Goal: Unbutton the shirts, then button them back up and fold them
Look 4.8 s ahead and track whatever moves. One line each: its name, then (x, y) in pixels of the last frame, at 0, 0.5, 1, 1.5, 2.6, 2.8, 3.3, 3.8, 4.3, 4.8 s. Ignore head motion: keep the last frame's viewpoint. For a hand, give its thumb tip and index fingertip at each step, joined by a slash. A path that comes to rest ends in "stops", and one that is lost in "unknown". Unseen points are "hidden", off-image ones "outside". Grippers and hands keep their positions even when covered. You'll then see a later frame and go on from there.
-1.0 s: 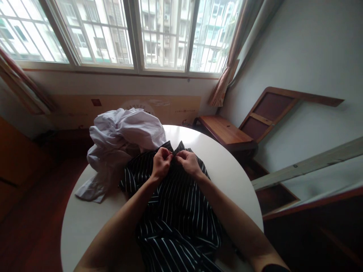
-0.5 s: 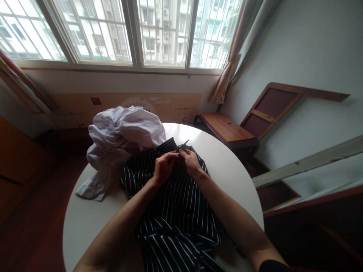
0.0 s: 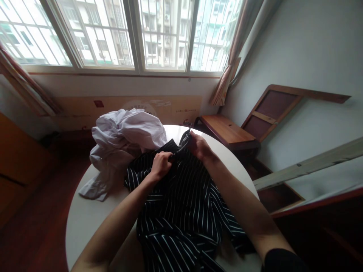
black pinstriped shirt: (179, 202) (179, 207) (180, 209) stops
left hand: (174, 159)/(174, 158) (167, 159)/(166, 158) (165, 166)/(167, 166) (159, 167)/(162, 163) (172, 166)/(175, 166) (174, 169)/(178, 166) (172, 163)/(170, 162) (179, 165)/(177, 165) stops
right hand: (192, 131)/(189, 135) (190, 175)/(185, 171) (177, 166)/(175, 164) (168, 173)/(167, 172) (173, 164)/(173, 165) (176, 162)/(176, 164) (188, 146)/(190, 148) (182, 163)/(182, 163) (180, 165)/(180, 166) (178, 167)/(180, 167)

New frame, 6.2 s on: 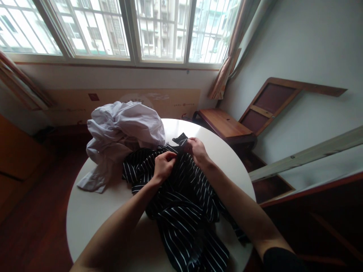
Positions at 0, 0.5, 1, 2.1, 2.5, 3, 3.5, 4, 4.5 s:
black pinstriped shirt: (181, 198) (179, 197) (179, 197) (182, 191) (180, 188) stops
left hand: (177, 158)/(178, 157) (177, 158)/(174, 157) (176, 159)/(174, 158) (179, 159)/(176, 158) (177, 153)/(176, 154) (169, 153)/(171, 151) (175, 156)/(174, 157) stops
right hand: (189, 140)/(189, 141) (178, 156)/(177, 157) (178, 157)/(177, 159) (189, 136)/(190, 140) (186, 147)/(187, 145) (180, 157)/(178, 157) (180, 159)/(179, 156) (177, 157)/(176, 157) (177, 157)/(178, 157)

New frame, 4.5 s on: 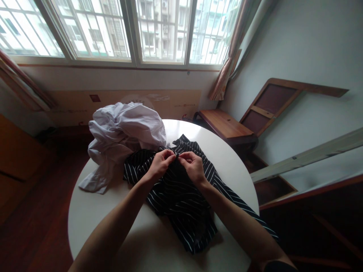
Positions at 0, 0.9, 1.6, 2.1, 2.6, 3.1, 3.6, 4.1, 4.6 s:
black pinstriped shirt: (179, 190) (179, 190) (179, 191) (175, 181) (180, 176) (172, 182) (171, 184) stops
left hand: (177, 156)/(175, 158) (177, 160)/(175, 160) (177, 158)/(178, 157) (159, 148)/(158, 146) (169, 170)/(171, 171) (158, 157)/(158, 157) (165, 161)/(167, 156) (166, 164)/(169, 157) (165, 161)/(163, 158)
right hand: (179, 157)/(179, 157) (179, 159)/(177, 160) (177, 158)/(177, 158) (191, 147)/(192, 151) (198, 136)/(198, 140) (178, 153)/(178, 149) (168, 162)/(166, 160) stops

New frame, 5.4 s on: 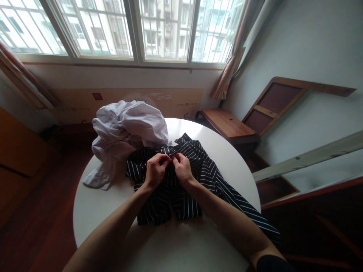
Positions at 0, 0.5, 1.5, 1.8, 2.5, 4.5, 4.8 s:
black pinstriped shirt: (172, 183) (173, 183) (173, 181) (173, 182) (172, 182) (132, 125) (131, 128)
left hand: (170, 159)/(170, 159) (169, 160)/(169, 154) (172, 162)/(173, 161) (170, 160)/(169, 158) (169, 160)/(170, 160) (129, 124)/(127, 120) (125, 132)/(122, 126)
right hand: (172, 157)/(170, 158) (170, 153)/(172, 162) (179, 139)/(180, 147) (177, 158)/(174, 157) (172, 160)/(170, 161) (143, 123)/(144, 117) unknown

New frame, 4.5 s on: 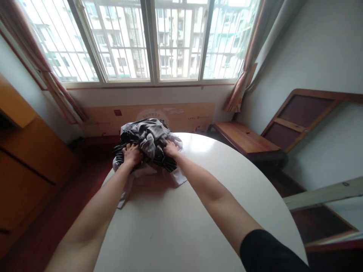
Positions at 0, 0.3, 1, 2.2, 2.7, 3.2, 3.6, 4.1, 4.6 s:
black pinstriped shirt: (149, 142) (148, 144) (145, 147) (145, 141) (144, 140) (149, 140) (196, 190) (208, 195) (190, 193)
white shirt: (139, 171) (139, 171) (139, 171) (135, 175) (128, 178) (130, 178) (148, 155) stops
left hand: (146, 141)/(144, 136) (142, 148)/(140, 142) (180, 246)/(186, 201) (133, 160)/(128, 150) (124, 154)/(112, 148) (137, 122)/(138, 121) (216, 239)/(223, 225) (178, 187)/(180, 186) (129, 188)/(118, 191)

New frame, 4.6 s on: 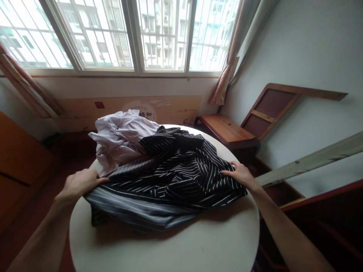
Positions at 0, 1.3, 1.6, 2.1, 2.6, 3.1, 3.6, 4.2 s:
black pinstriped shirt: (170, 178) (156, 176) (159, 176) (158, 173) (154, 168) (154, 164) (155, 167) (159, 185)
left hand: (111, 178)/(99, 181) (169, 162)/(165, 154) (155, 150)/(158, 151) (155, 165)/(157, 169) (122, 149)/(124, 148) (104, 155)/(107, 151) (96, 158)/(97, 152) (150, 205)/(152, 203)
right hand: (224, 170)/(227, 166) (191, 166)/(188, 150) (183, 150)/(184, 152) (190, 156)/(190, 143) (206, 174)/(199, 169) (219, 148)/(218, 149) (217, 156)/(216, 153) (196, 199)/(184, 195)

